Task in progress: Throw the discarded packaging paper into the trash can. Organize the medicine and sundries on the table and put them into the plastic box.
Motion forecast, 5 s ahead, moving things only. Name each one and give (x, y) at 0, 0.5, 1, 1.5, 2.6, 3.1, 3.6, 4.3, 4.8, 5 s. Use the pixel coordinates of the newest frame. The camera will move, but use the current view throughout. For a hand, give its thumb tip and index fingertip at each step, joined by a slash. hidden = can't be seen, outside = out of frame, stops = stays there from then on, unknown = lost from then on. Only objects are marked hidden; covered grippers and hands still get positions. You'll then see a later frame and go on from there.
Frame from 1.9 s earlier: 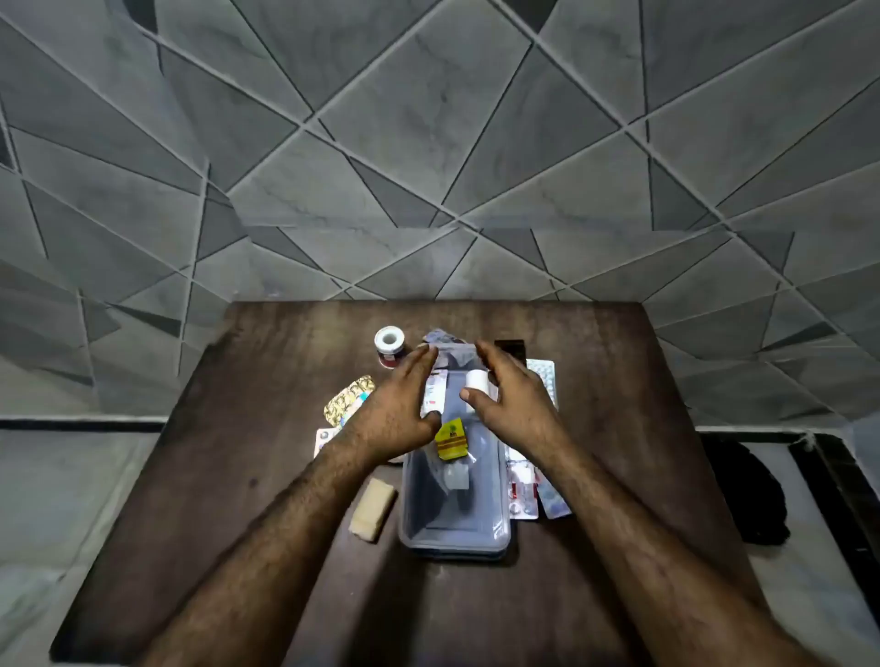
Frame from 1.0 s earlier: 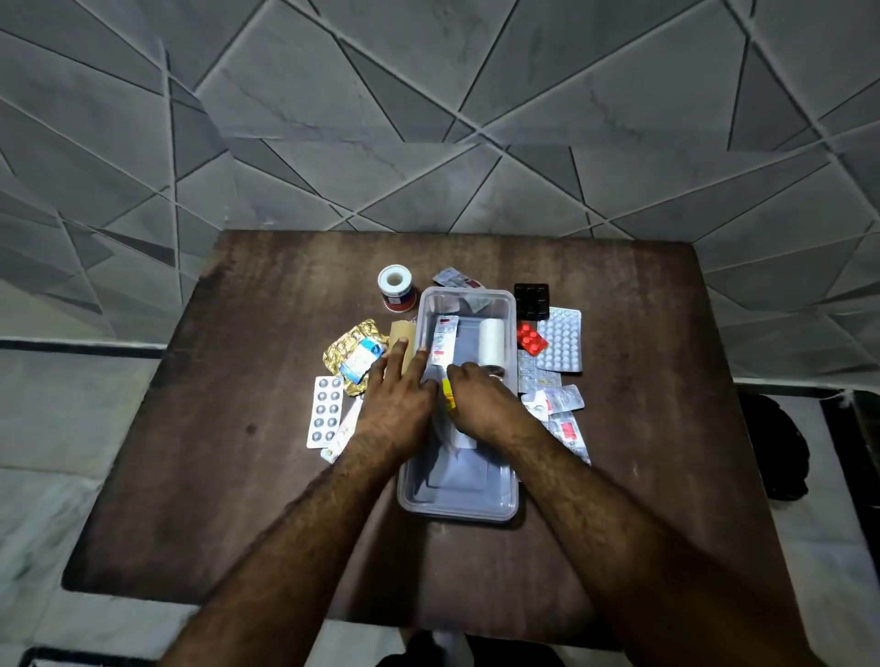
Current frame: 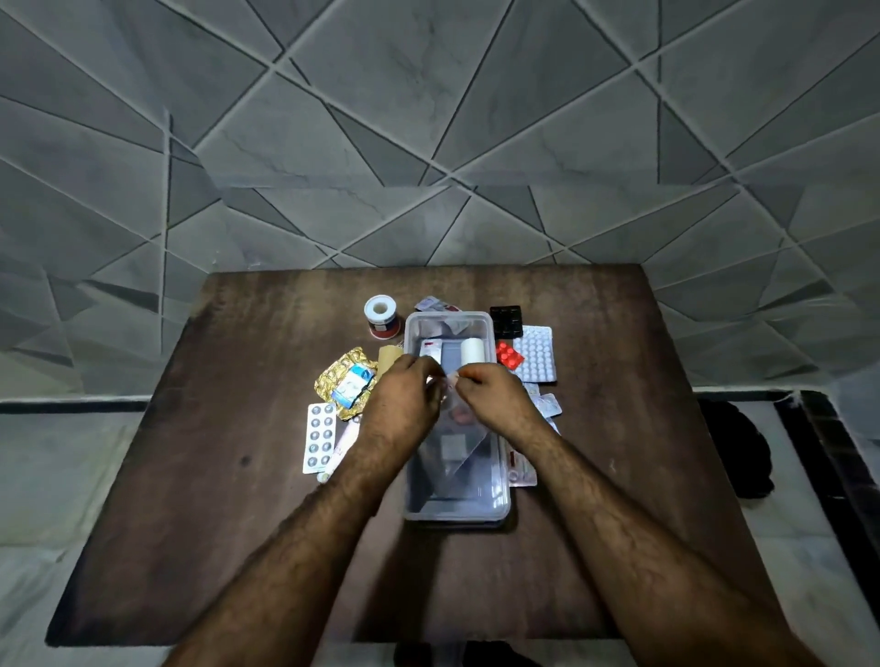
clear and yellow packaging wrappers: (452, 419) (500, 397) (614, 386) (758, 396) (720, 453) (700, 450) (700, 450) (700, 450) (700, 450) hidden
left hand: (439, 379)/(439, 371) (504, 372)/(494, 336) (639, 398)/(627, 366) (860, 406)/(853, 380) (784, 436)/(792, 431) (783, 433)/(778, 426) (872, 396)/(850, 374) outside (598, 390)/(573, 316) (514, 399)/(485, 330)
right hand: (456, 380)/(453, 398) (520, 395)/(510, 394) (665, 402)/(661, 398) (862, 408)/(859, 405) (787, 445)/(784, 449) (796, 434)/(780, 440) outside outside (625, 376)/(636, 337) (542, 392)/(547, 358)

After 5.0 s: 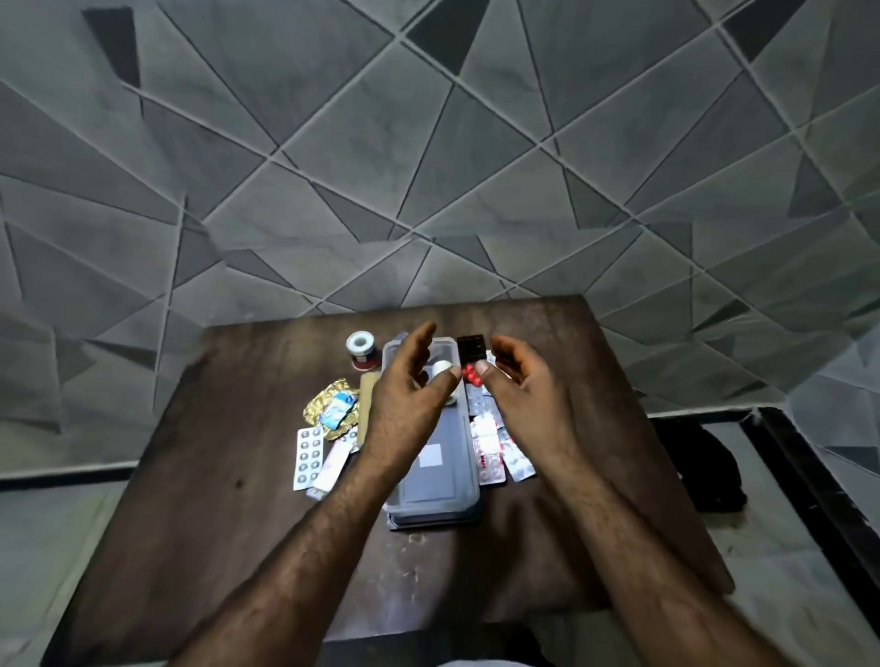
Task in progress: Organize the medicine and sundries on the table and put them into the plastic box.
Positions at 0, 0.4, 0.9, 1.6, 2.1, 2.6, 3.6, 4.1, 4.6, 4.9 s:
small tan bandage roll: hidden (348, 475) (348, 475) (359, 473) (362, 478) (365, 450) (405, 447) stops
long tan bandage roll: (367, 406) (367, 406) (367, 406) (367, 406) (367, 406) (367, 406) (367, 406) (370, 403) (361, 404) (379, 370)
silver blister strip with red band: (516, 455) hidden hidden hidden (510, 444) (515, 439) (432, 430) stops
pale pink blister pack with red label: (487, 450) (487, 450) (487, 450) (487, 450) (487, 450) (487, 450) (487, 450) (487, 450) (487, 454) (490, 430)
left hand: (458, 368)/(434, 323) (443, 395)/(417, 354) (423, 415)/(407, 383) (367, 476)/(348, 463) (374, 482)/(354, 462) (373, 427)/(353, 410) (357, 427)/(345, 432) (384, 420)/(360, 417) (369, 420)/(351, 414) (386, 391)/(370, 383)
right hand: (480, 365)/(483, 341) (454, 381)/(458, 360) (458, 407)/(463, 388) (491, 445)/(497, 430) (505, 456)/(524, 436) (511, 429)/(521, 429) (490, 442)/(494, 439) (473, 442)/(492, 436) (480, 450)/(492, 438) (485, 418)/(491, 416)

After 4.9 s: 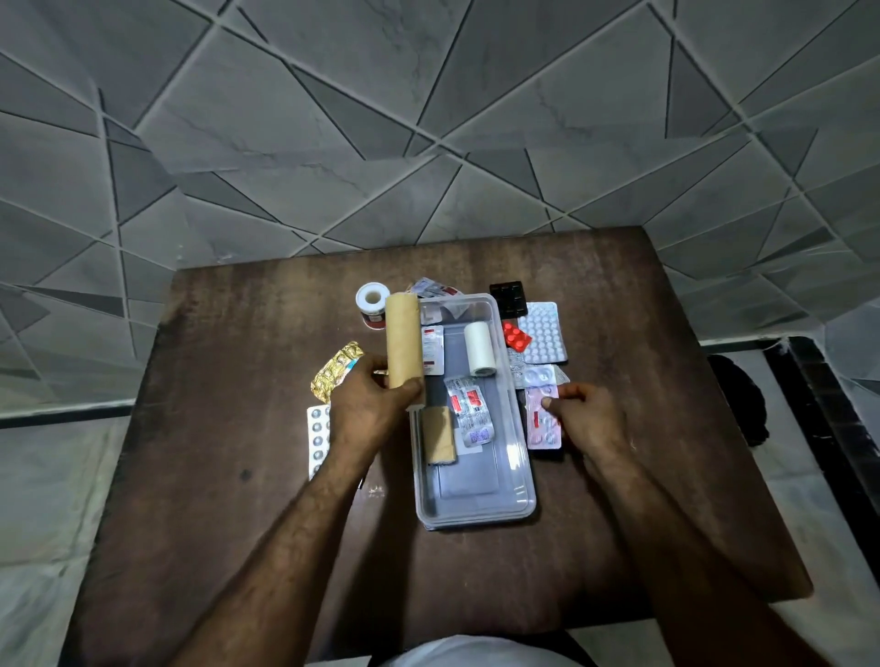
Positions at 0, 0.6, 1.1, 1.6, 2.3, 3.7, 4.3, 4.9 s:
long tan bandage roll: (404, 344) (450, 359) stops
pale pink blister pack with red label: (543, 417) (485, 412) (483, 399) stops
small blue blister pack: (351, 382) (351, 382) (358, 372) (361, 373) (415, 344) (427, 363) stops
red pill blister pack: (516, 337) (516, 337) (516, 337) (515, 332) (508, 330) (462, 338) stops
red, blue and white tape spool: (373, 304) (373, 304) (373, 304) (373, 304) (373, 304) (377, 303) (365, 299) (468, 469)
small white medicine strip: (545, 387) (545, 387) (545, 387) (545, 387) (545, 387) (545, 387) (540, 415) (538, 402)
left hand: (419, 381)/(396, 366) (458, 378)/(433, 362) (358, 381)/(353, 374) (372, 385)/(350, 374) (427, 344)/(408, 335) (389, 316)/(374, 295) (373, 297)/(355, 292) (494, 453)/(461, 442)
right hand: (538, 404)/(546, 402) (490, 385)/(493, 374) (530, 368)/(528, 362) (513, 350)/(522, 339) (498, 337)/(508, 334) (525, 339)/(528, 334) (526, 400)/(547, 369) (534, 373)/(541, 356)

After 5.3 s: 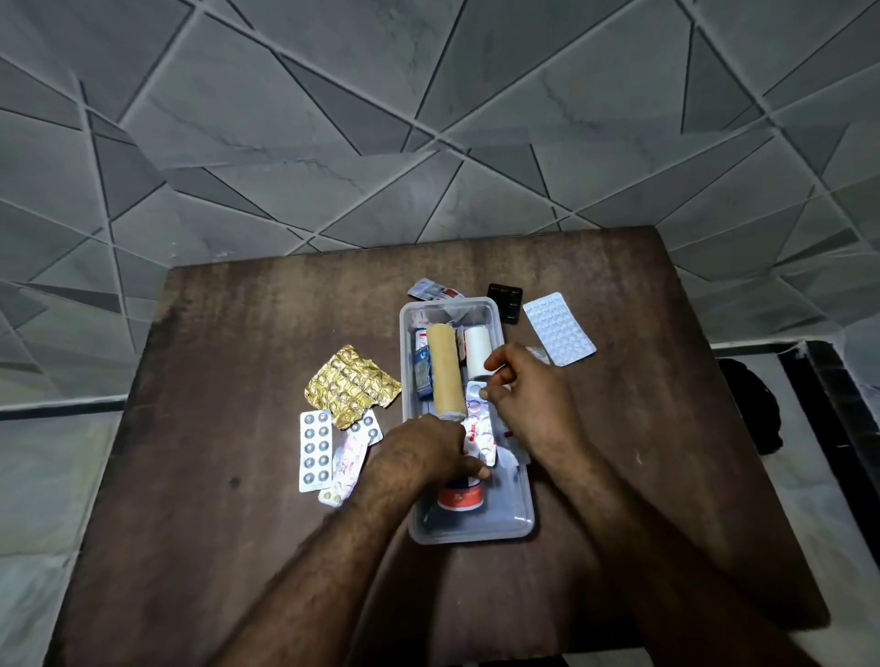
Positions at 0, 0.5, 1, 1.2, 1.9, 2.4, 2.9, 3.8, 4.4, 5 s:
red, blue and white tape spool: (461, 488) (470, 472) stops
small white medicine strip: (510, 440) (494, 451) stops
narrow pink blister strip: (349, 463) (349, 463) (349, 463) (354, 447) (356, 434) (406, 386) (441, 428) (429, 460) stops
square silver blister pack: (536, 356) (536, 356) (527, 367) (526, 366) (529, 368) (529, 332) (471, 412) (455, 411) stops
gold foil pill pack: (351, 386) (351, 386) (351, 386) (351, 386) (351, 386) (351, 386) (351, 386) (351, 386) (360, 372) (337, 357)
left hand: (491, 467)/(456, 447) (473, 466)/(455, 435) (362, 449)/(340, 430) (373, 473)/(339, 441) (374, 447)/(351, 442) (425, 392)/(397, 383) (462, 439)/(420, 416) (344, 419)/(324, 411) (360, 386)/(322, 365) (309, 358)/(310, 355)
right hand: (493, 383)/(489, 368) (481, 392)/(481, 386) (520, 387)/(541, 378) (509, 383)/(541, 372) (526, 383)/(545, 378) (545, 337)/(555, 330) (486, 421)/(496, 396) (549, 368)/(550, 366) (537, 357)/(573, 330) (552, 347)/(571, 332)

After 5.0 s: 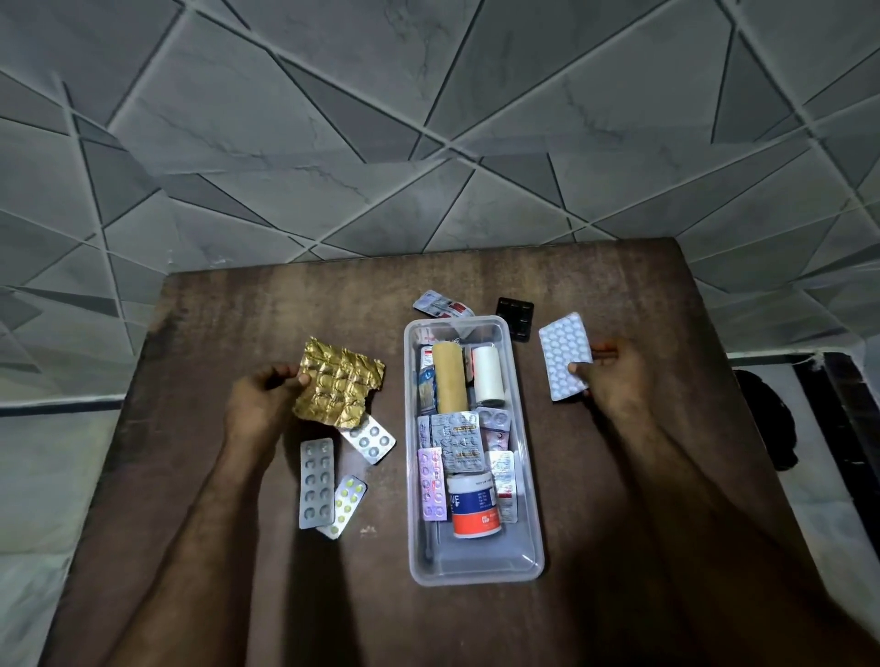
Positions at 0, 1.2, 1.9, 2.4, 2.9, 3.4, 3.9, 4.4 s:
gold foil pill pack: (337, 384) (458, 377) (443, 408) (455, 412) stops
large white blister pack: (567, 356) (476, 358) (480, 369) stops
silver ten-pill blister pack: (369, 437) (369, 437) (369, 437) (358, 431) (362, 419) (352, 409) (352, 395) (420, 463)
black blister pack: (514, 318) (514, 318) (514, 318) (514, 318) (514, 314) (511, 313) (530, 320) (502, 386)
left hand: (308, 379)/(309, 376) (452, 434)/(456, 402) (442, 445)/(438, 423) (362, 428)/(335, 408) (377, 430)/(344, 388) (344, 400)/(346, 377) (339, 378)/(345, 350) (415, 430)/(416, 411)
right hand: (566, 370)/(585, 354) (495, 397)/(491, 365) (479, 423)/(468, 397) (512, 359)/(509, 347) (514, 339)/(530, 311) (511, 343)/(518, 301) (538, 315)/(541, 301) (510, 381)/(510, 358)

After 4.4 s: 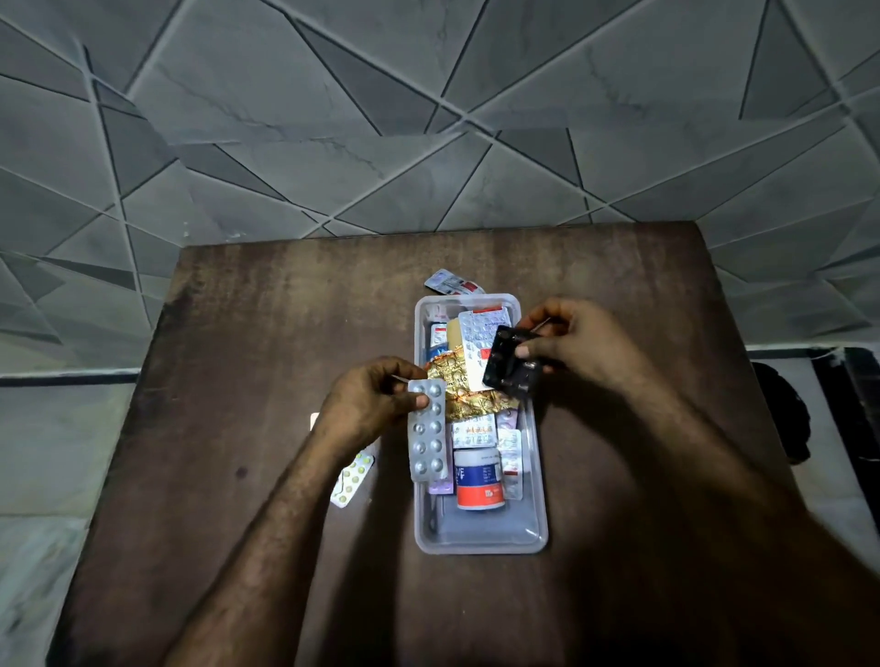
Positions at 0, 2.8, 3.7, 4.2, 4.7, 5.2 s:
silver ten-pill blister pack: (428, 430) (442, 490) stops
black blister pack: (512, 362) (511, 498) stops
small yellow-pill blister strip: (352, 479) (454, 380) (457, 378) hidden hidden hidden
silver medicine strip with red and black print: (452, 283) (443, 280) (462, 311) (455, 377) stops
white ten-pill blister pack: (327, 449) (327, 449) (327, 449) (337, 442) (341, 452) (434, 434)
left hand: (424, 403)/(425, 384) (449, 360)/(442, 355) (431, 362)/(432, 352) (349, 437)/(320, 422) (344, 434)/(325, 420) (444, 402)/(437, 365)
right hand: (520, 357)/(521, 334) (464, 283)/(470, 280) (479, 338)/(489, 335) (485, 391)/(484, 383) (498, 400)/(493, 398) (490, 415)/(487, 410)

